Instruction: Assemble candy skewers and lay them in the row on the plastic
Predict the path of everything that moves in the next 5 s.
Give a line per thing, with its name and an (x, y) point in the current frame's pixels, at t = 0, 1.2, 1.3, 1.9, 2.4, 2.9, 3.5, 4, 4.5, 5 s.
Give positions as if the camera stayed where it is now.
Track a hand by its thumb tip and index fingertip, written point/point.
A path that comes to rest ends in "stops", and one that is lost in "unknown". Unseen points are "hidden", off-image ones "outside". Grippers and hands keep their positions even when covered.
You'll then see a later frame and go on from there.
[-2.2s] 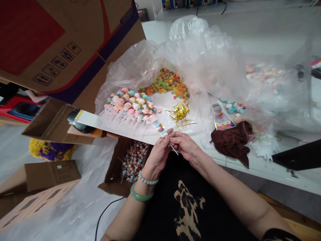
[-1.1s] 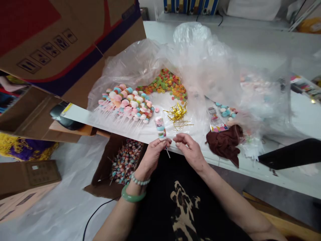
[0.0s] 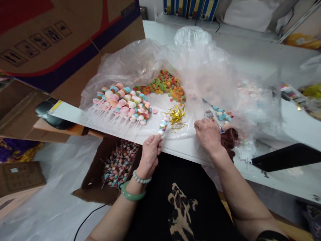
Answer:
wrapped marshmallow skewer: (163, 126) (175, 190) (174, 192) (156, 163) (139, 163) hidden hidden hidden hidden hidden
white, green and blue candy skewer: hidden hidden hidden hidden hidden hidden (166, 116) (171, 130) (172, 136) (181, 128)
pink marshmallow: (155, 111) (155, 111) (155, 111) (155, 111) (155, 111) (155, 111) (155, 111) (155, 111) (155, 111) (161, 115)
gold twist tie: hidden hidden hidden (165, 140) (147, 161) hidden hidden hidden hidden hidden
left hand: (163, 134)/(161, 141) (165, 168)/(158, 169) (165, 169)/(157, 170) (158, 142)/(172, 158) (139, 167)/(134, 172) (119, 115)/(120, 114) (156, 136)/(160, 141) (161, 120)/(164, 119) (169, 126)/(166, 128) (159, 112)/(161, 109)
right hand: (195, 126)/(192, 129) (168, 170)/(168, 175) (169, 168)/(169, 174) (163, 151)/(167, 156) (157, 161)/(156, 164) (159, 157)/(156, 161) (159, 133)/(155, 134) (179, 143)/(175, 145) (181, 144)/(176, 147) (187, 141)/(185, 143)

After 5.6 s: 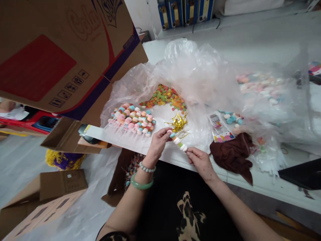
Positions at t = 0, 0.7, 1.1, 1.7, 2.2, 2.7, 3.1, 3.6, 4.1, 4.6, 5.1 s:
white, green and blue candy skewer: (179, 143) (174, 147) (175, 147) (178, 148) (230, 119) (220, 119) (213, 123) (193, 131) (181, 133) (185, 128) (181, 134)
pink marshmallow: (169, 133) (166, 137) (169, 138) (174, 138) (225, 108) (214, 113) (203, 117) (184, 123) (178, 123) (183, 118) (178, 125)
clear printed candy wrapper: (220, 129) (220, 129) (220, 129) (220, 129) (220, 129) (220, 129) (217, 137) (195, 153) (174, 148) (175, 145) (174, 143)
left hand: (173, 131)/(172, 130) (166, 137)/(168, 136) (171, 139)/(172, 138) (175, 135)/(174, 133) (224, 169)/(224, 162) (228, 161)/(231, 158) (228, 157)/(227, 160) (192, 143)/(193, 142) (168, 135)/(171, 139) (175, 138)/(177, 138) (170, 136)/(172, 141)
right hand: (187, 153)/(184, 155) (184, 157)/(182, 158) (183, 154)/(181, 157) (184, 157)/(183, 162) (235, 132)/(232, 134) (223, 127)/(225, 128) (223, 131)/(225, 137) (198, 146)/(199, 146) (179, 147)/(186, 148) (177, 147)/(183, 147) (179, 145)/(183, 152)

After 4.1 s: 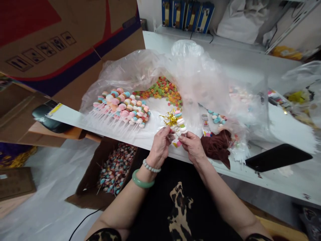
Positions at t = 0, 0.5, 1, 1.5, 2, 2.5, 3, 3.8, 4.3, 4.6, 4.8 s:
white, green and blue candy skewer: (181, 125) (184, 121) (180, 126) (183, 122) (183, 121) (177, 133) (174, 135) (171, 140) (169, 139) (171, 135) (170, 130)
pink marshmallow: (178, 115) (183, 111) (177, 117) (182, 113) (180, 112) (170, 125) (166, 127) (164, 134) (164, 132) (165, 128) (167, 125)
clear printed candy wrapper: (174, 138) (174, 135) (173, 134) (174, 135) (172, 133) (156, 126) (150, 124) (158, 129) (159, 127) (167, 130) (169, 129)
left hand: (170, 124)/(170, 129) (176, 128)/(176, 129) (171, 126)/(171, 132) (179, 133)/(176, 136) (172, 130)/(172, 134) (155, 122)/(156, 125) (155, 121)/(153, 125) (162, 125)/(164, 127) (164, 127)/(165, 128) (174, 133)/(174, 134) (177, 134)/(177, 137)
right hand: (178, 137)/(183, 139) (176, 137)/(180, 138) (178, 135)/(180, 142) (180, 135)/(184, 139) (184, 132)/(185, 139) (184, 146)/(184, 153) (183, 147)/(181, 151) (180, 149)/(179, 154) (174, 151)/(172, 153) (176, 147)/(176, 153) (176, 143)/(173, 147)

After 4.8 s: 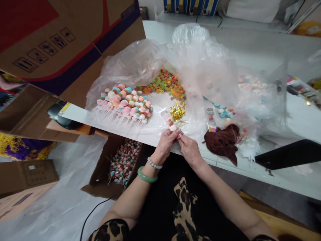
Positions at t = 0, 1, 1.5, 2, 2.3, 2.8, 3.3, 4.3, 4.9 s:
white, green and blue candy skewer: (173, 127) (169, 125) (171, 124) (169, 125) (166, 126) (163, 125) (178, 129) (161, 117) (167, 119)
pink marshmallow: (170, 121) (166, 120) (167, 120) (165, 120) (161, 122) (159, 121) (179, 121) (163, 110) (169, 113)
clear printed candy wrapper: (172, 125) (169, 124) (170, 123) (168, 124) (165, 125) (162, 124) (178, 127) (162, 116) (167, 118)
gold twist tie: hidden hidden hidden hidden hidden hidden hidden (177, 125) (190, 111)
left hand: (180, 130)/(180, 133) (171, 123)/(174, 124) (182, 131)/(178, 135) (174, 126)/(177, 132) (176, 127)/(179, 126) (173, 126)/(178, 130) (184, 140)/(184, 146) (161, 125)/(161, 130) (164, 128)/(165, 133)
right hand: (179, 139)/(176, 144) (179, 138)/(179, 144) (183, 137)/(181, 139) (182, 139)/(176, 140) (180, 132)/(179, 135) (176, 141)/(173, 137) (185, 139)/(185, 137) (181, 125)/(178, 127) (191, 114)/(192, 115)

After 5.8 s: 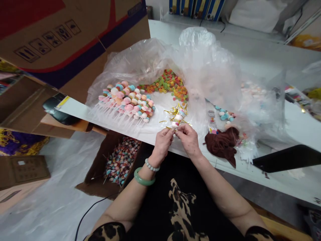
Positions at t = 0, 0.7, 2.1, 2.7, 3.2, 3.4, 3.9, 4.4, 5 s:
white, green and blue candy skewer: (177, 121) (185, 182) hidden hidden hidden hidden hidden hidden hidden
clear printed candy wrapper: (177, 120) (186, 185) hidden hidden hidden hidden hidden hidden hidden
clear printed candy wrapper: (212, 122) (212, 122) (212, 120) (203, 137) (158, 136) (143, 136) (105, 132) (104, 132) (119, 123)
pink and blue candy skewer: hidden hidden hidden hidden hidden hidden (136, 114) (139, 104) (149, 126)
left hand: (175, 128)/(172, 136) (179, 159)/(172, 160) unknown
right hand: (175, 131)/(178, 132) (181, 157)/(179, 164) (215, 124)/(217, 121) (204, 131)/(204, 134) (164, 136)/(165, 136) (148, 132)/(148, 133) (129, 122)/(131, 121) (128, 113)/(134, 113) (160, 139)/(161, 141)

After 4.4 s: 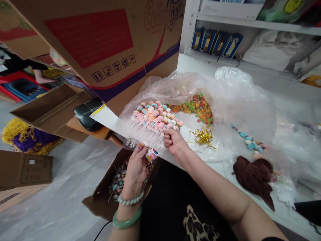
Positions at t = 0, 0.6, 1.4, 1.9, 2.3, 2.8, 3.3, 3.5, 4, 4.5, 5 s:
clear printed candy wrapper: (142, 149) (160, 143) (181, 111) (185, 120) (187, 126) (189, 131) (179, 136) (177, 140) (181, 140) (183, 134) (185, 137)
pink and blue candy skewer: (175, 125) (185, 148) (212, 134) (209, 138) (208, 137) (204, 146) (199, 148) (199, 150) (197, 150) (193, 143) (194, 143)
small gummy candy: hidden hidden hidden hidden (184, 109) (194, 135) (191, 140) (192, 141) hidden hidden hidden
left hand: (149, 147)/(147, 146) (165, 140)/(162, 143) (183, 119)/(177, 114) (173, 113)/(171, 114) (184, 114)/(183, 113) (196, 133)/(194, 132) (193, 135)/(190, 135) (194, 139)/(190, 137) (196, 137)/(193, 138) (190, 131)/(188, 131) (191, 131)/(189, 132)
right hand: (163, 132)/(169, 133) (197, 165)/(197, 167) (221, 149)/(217, 152) (220, 147)/(215, 151) (217, 149)/(212, 150) (215, 157)/(210, 160) (210, 161)/(205, 161) (210, 163)/(205, 163) (206, 162)/(201, 163) (203, 157)/(199, 158) (201, 157)/(199, 157)

